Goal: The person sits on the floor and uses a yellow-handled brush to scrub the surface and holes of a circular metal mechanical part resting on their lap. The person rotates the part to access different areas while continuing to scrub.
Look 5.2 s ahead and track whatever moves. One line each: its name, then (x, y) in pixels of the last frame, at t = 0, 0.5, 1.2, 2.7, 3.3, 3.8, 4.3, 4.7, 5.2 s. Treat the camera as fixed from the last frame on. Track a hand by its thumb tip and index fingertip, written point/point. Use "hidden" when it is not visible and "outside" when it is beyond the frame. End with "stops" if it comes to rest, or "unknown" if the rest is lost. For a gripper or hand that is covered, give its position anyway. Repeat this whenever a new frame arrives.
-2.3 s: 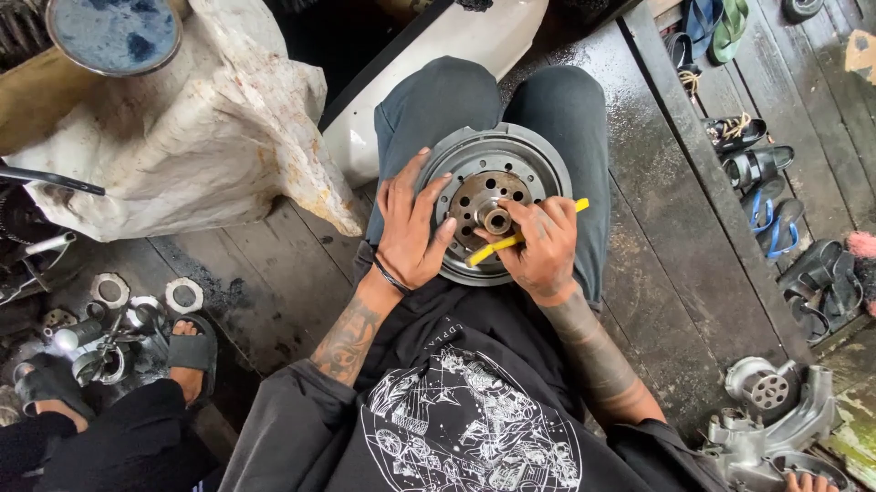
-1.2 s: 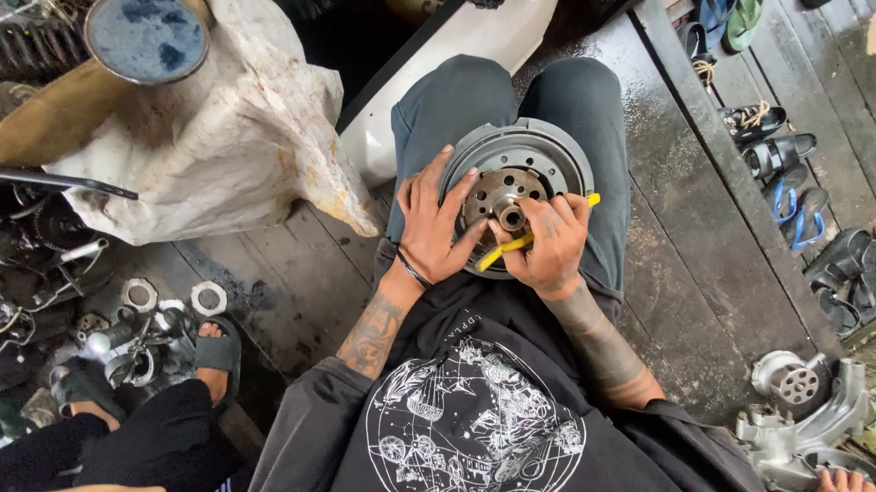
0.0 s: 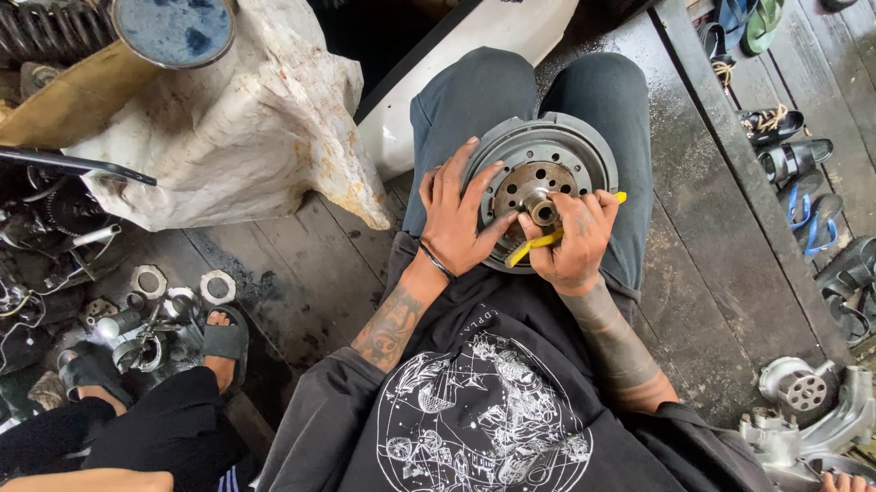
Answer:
yellow-handled brush: (567, 231) (567, 229) (570, 223) (577, 227) (668, 225) (622, 237) (653, 218) (637, 214) (645, 170)
left hand: (519, 210)/(503, 163) (519, 208)/(503, 160) (516, 207)/(502, 160) (509, 203)/(494, 154) (472, 205)/(466, 147) (509, 211)/(484, 152) stops
right hand: (517, 219)/(547, 194) (514, 220)/(549, 193) (514, 215)/(549, 195) (523, 214)/(544, 187) (640, 219)/(675, 204) (568, 233)/(591, 240) (597, 209)/(616, 221) (581, 209)/(600, 218) (590, 157)/(611, 165)

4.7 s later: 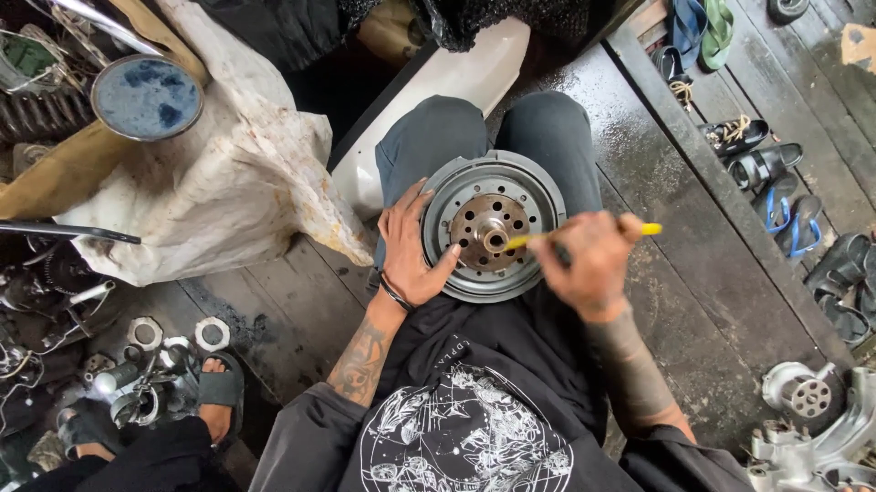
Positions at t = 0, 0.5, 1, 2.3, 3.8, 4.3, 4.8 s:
yellow-handled brush: (583, 236) (580, 197) (560, 178) (524, 174) (530, 267) (607, 224) (611, 212)
left hand: (460, 243)/(434, 192) (460, 243)/(434, 191) (458, 241)/(433, 190) (440, 238)/(438, 194) (460, 242)/(439, 194) stops
right hand: (532, 236)/(551, 243) (530, 189)/(551, 194) (505, 184)/(527, 188) (481, 205)/(501, 199) (485, 275)/(497, 271) (556, 221)/(567, 223) (556, 220)/(571, 218)

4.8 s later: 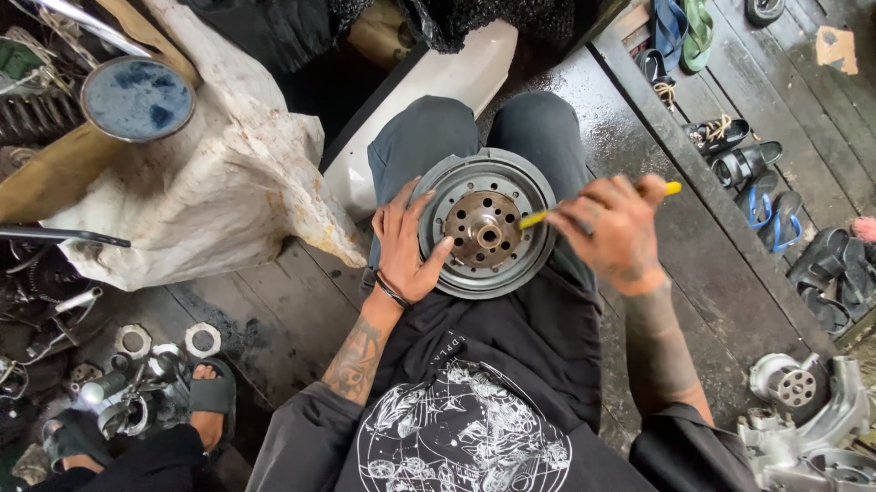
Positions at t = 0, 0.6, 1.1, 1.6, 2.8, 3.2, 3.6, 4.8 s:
yellow-handled brush: (600, 205) (611, 193) (602, 199) (551, 221) (573, 234) (573, 233) (582, 226) (567, 224)
left hand: (451, 236)/(435, 195) (452, 234)/(444, 197) (451, 235)/(450, 204) (451, 236)/(457, 210) stops
right hand: (547, 215)/(561, 212) (560, 187)/(576, 190) (563, 186)/(577, 193) (521, 201)/(519, 200) (539, 212)/(535, 208) (533, 217)/(531, 213) (547, 208)/(541, 206) (537, 212)/(536, 205)

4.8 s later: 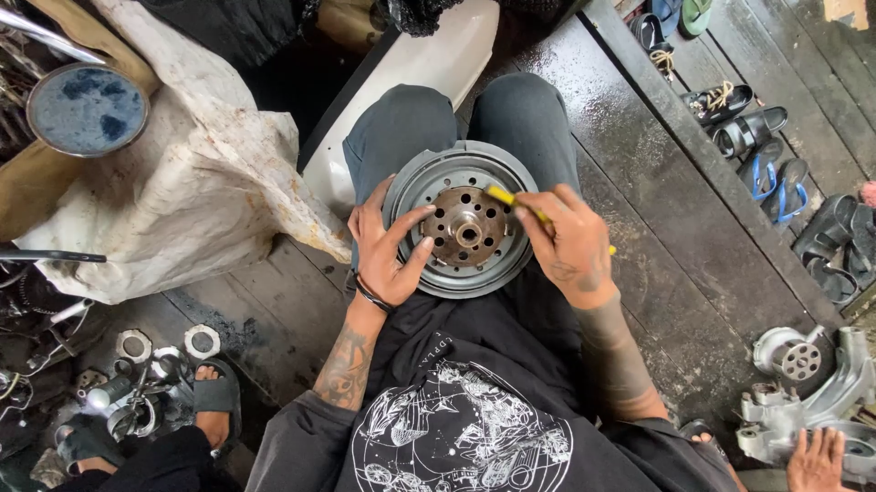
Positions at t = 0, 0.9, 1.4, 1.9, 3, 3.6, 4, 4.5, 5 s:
yellow-handled brush: (552, 220) (584, 197) (552, 254) (583, 222) (540, 247) (554, 234) (567, 230) (565, 211) (502, 195)
left hand: (429, 235)/(433, 210) (426, 242)/(411, 206) (396, 239)/(393, 189) (396, 231)/(387, 185) (398, 233)/(398, 189) stops
right hand: (519, 209)/(518, 201) (539, 195)/(540, 192) (508, 258)/(507, 257) (533, 224)/(531, 221) (493, 260)/(493, 261) (509, 245)/(510, 243) (515, 236)/(517, 229) (515, 211)/(518, 208) (455, 217)/(462, 215)

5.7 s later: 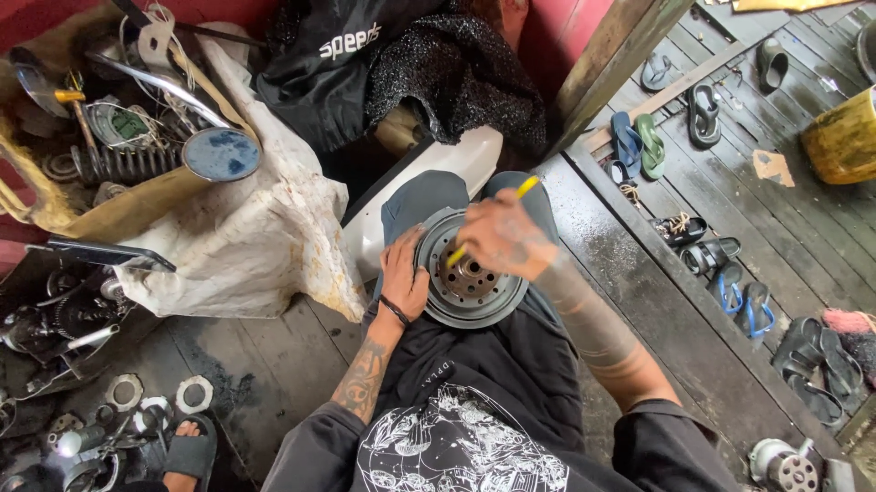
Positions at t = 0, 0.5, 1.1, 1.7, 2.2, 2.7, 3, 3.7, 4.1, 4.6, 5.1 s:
yellow-handled brush: (493, 221) (475, 214) (481, 227) (474, 242) (535, 307) (566, 274) (575, 262) (552, 267) (555, 248) (525, 276) (531, 274)
left hand: (420, 267)/(426, 229) (419, 266)/(422, 231) (421, 265)/(425, 230) (421, 266)/(425, 231) (422, 260)/(429, 231) (421, 265)/(429, 232) (421, 261)/(429, 230) (438, 256)/(433, 229) (445, 259)/(433, 231) (448, 262)/(431, 229) (451, 269)/(437, 233)
right hand: (475, 236)/(481, 237) (459, 212)/(472, 230) (470, 207)/(483, 217) (441, 262)/(462, 268) (502, 292)/(507, 292) (533, 266)/(536, 261) (532, 261)/(532, 260) (510, 267)/(511, 271) (511, 249)/(516, 254) (489, 284)/(487, 283) (491, 279)/(495, 276)

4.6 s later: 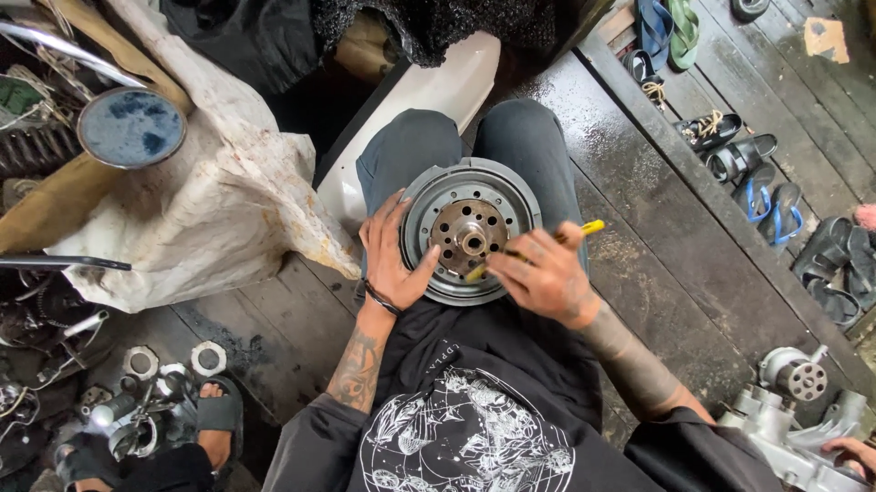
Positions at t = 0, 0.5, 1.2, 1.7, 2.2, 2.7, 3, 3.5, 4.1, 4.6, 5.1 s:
yellow-handled brush: (534, 251) (541, 247) (558, 237) (552, 243) (544, 253) (543, 255) (553, 247) (548, 253) (556, 247) stops
left hand: (438, 242)/(412, 202) (443, 248)/(421, 205) (441, 249)/(441, 215) (441, 246)/(443, 212) (438, 239)/(441, 208) (435, 241)/(436, 213) stops
right hand: (489, 264)/(488, 261) (492, 255)/(497, 252) (513, 237)/(513, 233) (507, 242)/(511, 240) (500, 252)/(502, 251) (496, 257)/(498, 257) (508, 241)/(513, 240) (503, 251)/(509, 253) (513, 242)/(517, 238) stops

